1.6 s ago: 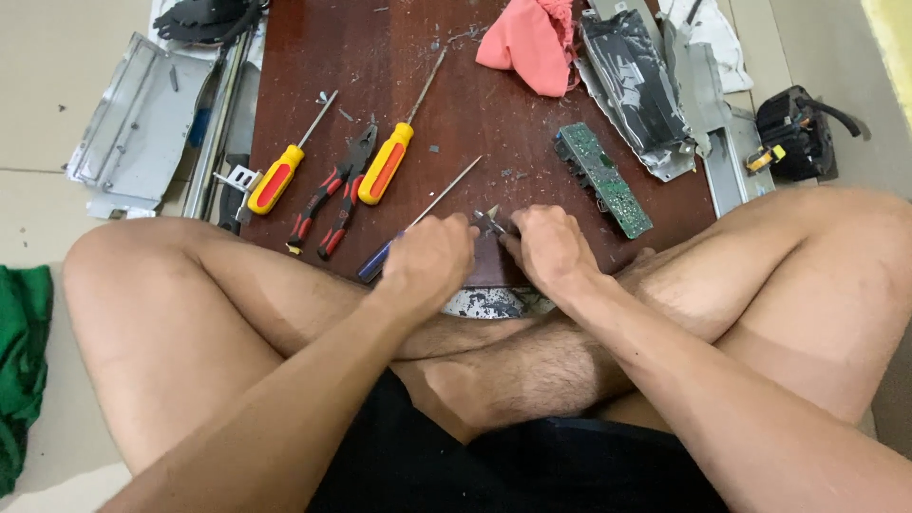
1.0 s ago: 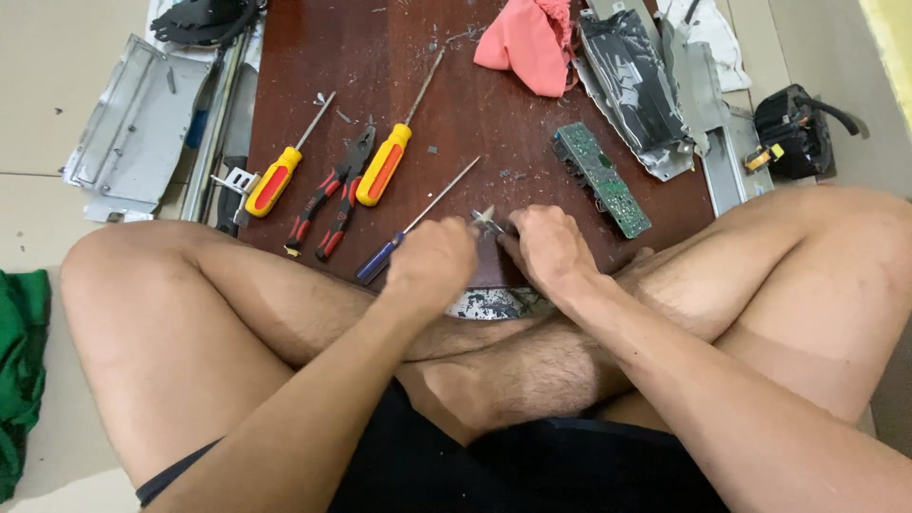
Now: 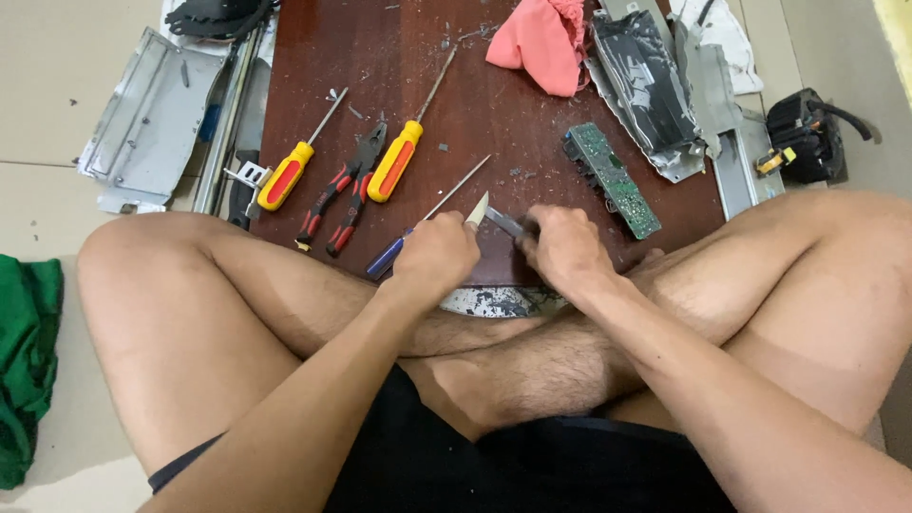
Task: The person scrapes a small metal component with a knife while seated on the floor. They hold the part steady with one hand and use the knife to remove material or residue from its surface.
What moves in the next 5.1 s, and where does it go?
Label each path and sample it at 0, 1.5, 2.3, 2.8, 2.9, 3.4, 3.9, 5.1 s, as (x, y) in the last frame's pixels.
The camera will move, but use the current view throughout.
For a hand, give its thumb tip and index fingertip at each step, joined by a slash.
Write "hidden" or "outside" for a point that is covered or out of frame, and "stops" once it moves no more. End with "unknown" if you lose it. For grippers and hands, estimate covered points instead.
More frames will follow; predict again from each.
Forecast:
wooden-handled knife: (445, 254) (446, 251) (446, 244) (454, 246) (453, 246) (461, 242) (455, 247) (445, 254)
small flat metal bracket: (509, 225) (527, 216) stops
left hand: (467, 227)/(462, 241) (471, 228)/(477, 223) (470, 227)/(478, 222) (487, 223)/(474, 229) (494, 218)/(483, 228) (497, 220)/(491, 229) (493, 224)/(484, 233) (471, 230)/(476, 227)
right hand: (526, 246)/(523, 237) (526, 232)/(536, 223) (526, 229)/(535, 221) (523, 230)/(537, 224) (523, 229)/(533, 224) (523, 228)/(535, 224) (525, 228)/(537, 225) (527, 226)/(533, 216)

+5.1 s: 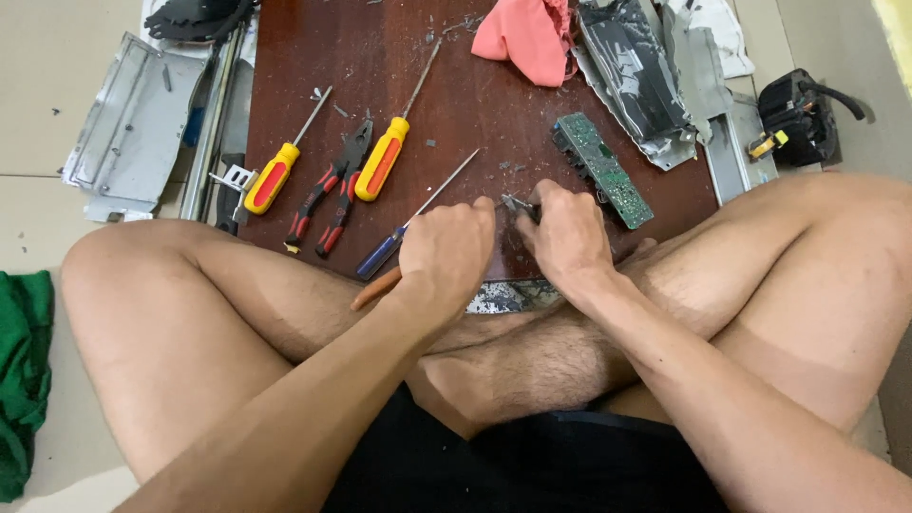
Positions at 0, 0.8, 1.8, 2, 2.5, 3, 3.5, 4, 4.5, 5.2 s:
wooden-handled knife: (439, 251) (437, 247) (451, 254) (437, 233) (462, 248) (460, 253) (462, 245) (459, 245) (447, 249) (436, 264)
small flat metal bracket: (523, 207) (523, 208) (523, 207) (524, 207) (524, 210) (521, 211) (521, 211) (523, 213) (512, 216) (503, 228)
left hand: (465, 226)/(470, 223) (462, 225)/(465, 233) (486, 226)/(478, 244) (470, 216)/(451, 226) (500, 216)/(488, 238) (501, 220)/(495, 239) (505, 225)/(483, 239) (484, 218)/(480, 232) (471, 225)/(455, 238) (467, 239)/(449, 255)
right hand: (521, 221)/(527, 211) (525, 223)/(529, 214) (520, 223)/(525, 219) (521, 225)/(525, 219) (524, 221)/(523, 215) (523, 221)/(523, 217) (520, 227)/(521, 220) (529, 225)/(522, 216) (532, 231)/(518, 216) (530, 228)/(533, 230)

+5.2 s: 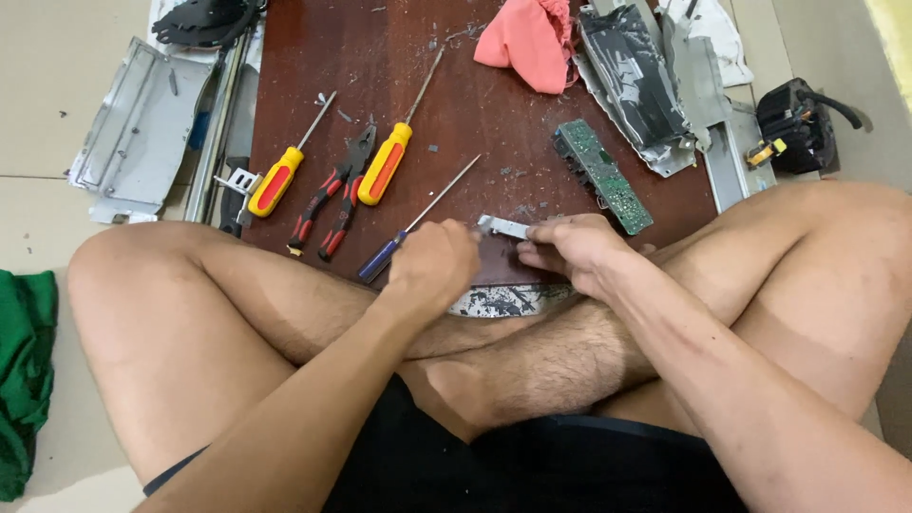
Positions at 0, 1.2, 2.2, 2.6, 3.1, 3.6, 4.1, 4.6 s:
wooden-handled knife: (439, 264) (455, 272) (410, 245) (412, 251) (411, 253) (417, 257) (414, 250) (414, 244)
left hand: (470, 238)/(452, 255) (472, 258)/(470, 254) (480, 229)/(470, 234) (481, 234)/(472, 241) (486, 234)/(474, 240) (480, 233)/(472, 244) (468, 234)/(470, 246) (468, 235)/(471, 243)
right hand: (533, 229)/(535, 230) (524, 237)/(522, 257) (522, 245)/(523, 246) (524, 242)/(523, 250) stops

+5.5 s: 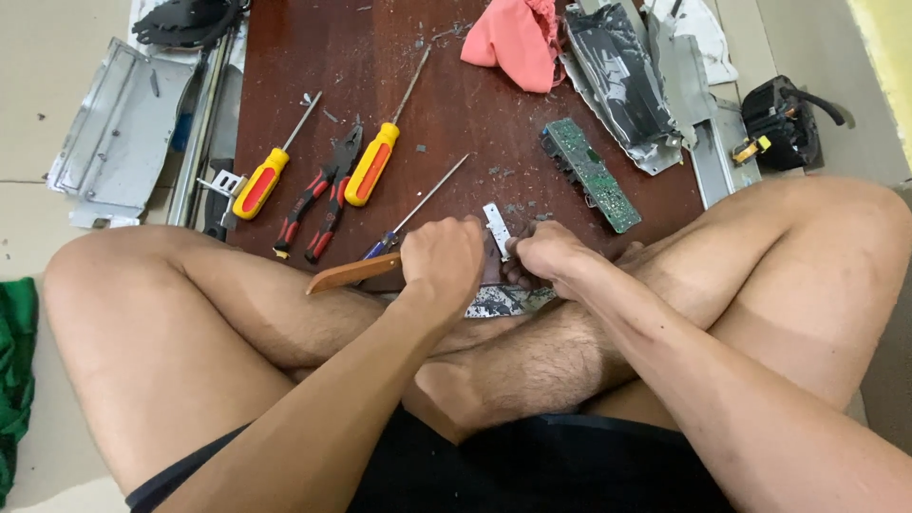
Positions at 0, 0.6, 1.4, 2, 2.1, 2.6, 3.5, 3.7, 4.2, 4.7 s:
wooden-handled knife: (405, 258) (412, 261) (401, 235) (410, 244) (428, 236) (431, 237) (447, 234) (447, 222) (462, 233) (459, 239)
small flat metal bracket: (497, 231) (493, 226) (500, 227) (504, 218) (505, 222) (513, 210) (522, 205) (524, 197) (534, 204) (534, 206)
left hand: (458, 241)/(460, 245) (475, 246)/(471, 249) (454, 208)/(459, 210) (478, 203)/(479, 210) (492, 201)/(491, 184) (498, 205)/(504, 193) (502, 200)/(517, 191) (493, 184)/(506, 181) (519, 182)/(532, 169) (520, 192)/(531, 172)
right hand: (511, 242)/(512, 254) (506, 243)/(507, 253) (505, 257)/(513, 230) (510, 245)/(514, 236) (508, 251)/(514, 238) (504, 227)/(510, 215) (511, 207)/(512, 220) (516, 204)/(506, 214) (541, 175)/(523, 198) (545, 179)/(526, 202)

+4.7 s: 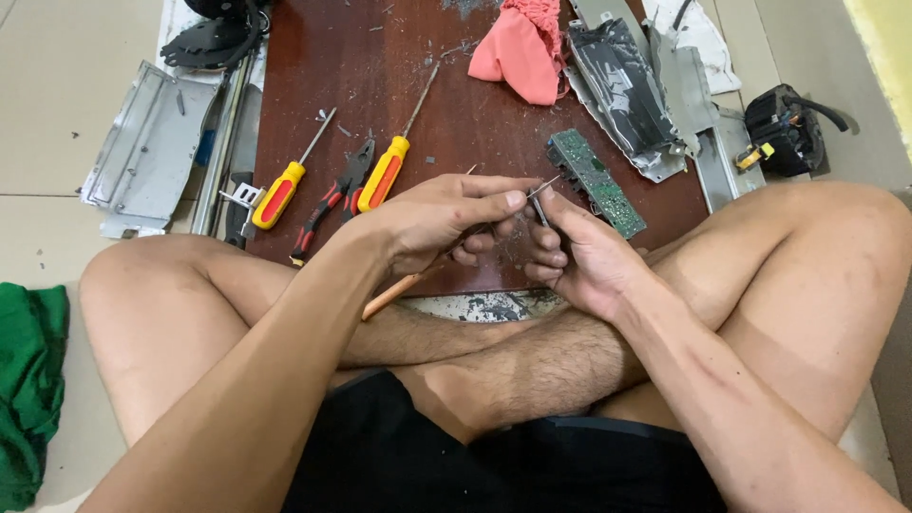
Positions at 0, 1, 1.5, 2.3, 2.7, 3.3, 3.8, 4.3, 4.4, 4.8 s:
wooden-handled knife: (465, 244) (466, 244) (463, 242) (457, 224) (463, 239) (468, 259) (441, 247) (476, 265) stops
left hand: (524, 197)/(536, 177) (525, 197)/(535, 182) (516, 199)/(530, 189) (502, 179)/(509, 173) (507, 191)/(513, 202) (519, 209)/(527, 199) (486, 204)/(489, 192) (528, 211)/(539, 195) (523, 211)/(541, 202) (531, 212)/(546, 202)
right hand: (550, 185)/(531, 208) (551, 184)/(532, 211) (549, 183)/(533, 211) (543, 189)/(537, 216) (549, 200)/(526, 206) (551, 218)/(541, 217) (557, 216)/(540, 222) (568, 211)/(547, 218) stops

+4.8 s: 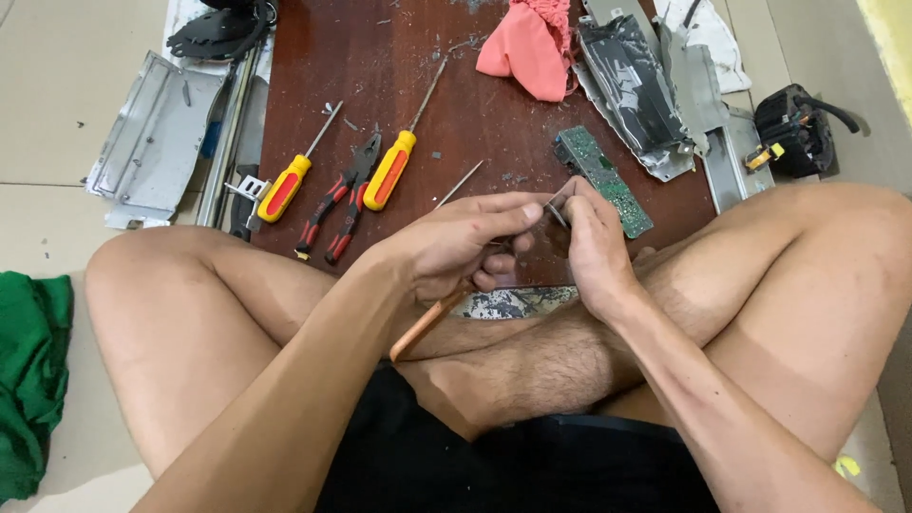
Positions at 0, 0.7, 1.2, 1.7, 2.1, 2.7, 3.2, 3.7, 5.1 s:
wooden-handled knife: (482, 262) (476, 267) (471, 268) (454, 245) (448, 251) (449, 250) (448, 235) (457, 242) (456, 265)
small flat metal bracket: (557, 215) (554, 213) (562, 213) (552, 212) (548, 213) (548, 214) (527, 211) stops
left hand: (538, 207)/(553, 197) (524, 207)/(542, 198) (509, 208)/(525, 219) (527, 191)/(520, 219) (523, 199)/(515, 228) (521, 203)/(516, 239) (495, 203)/(511, 200) (514, 215)/(521, 194) (501, 204)/(508, 187)
right hand: (570, 211)/(557, 218) (568, 210)/(548, 212) (562, 208)/(549, 213) (546, 204)/(543, 221) (541, 208)/(536, 224) (547, 206)/(538, 219) (539, 206)/(542, 213) (535, 212)/(538, 223) (536, 212)/(525, 201)

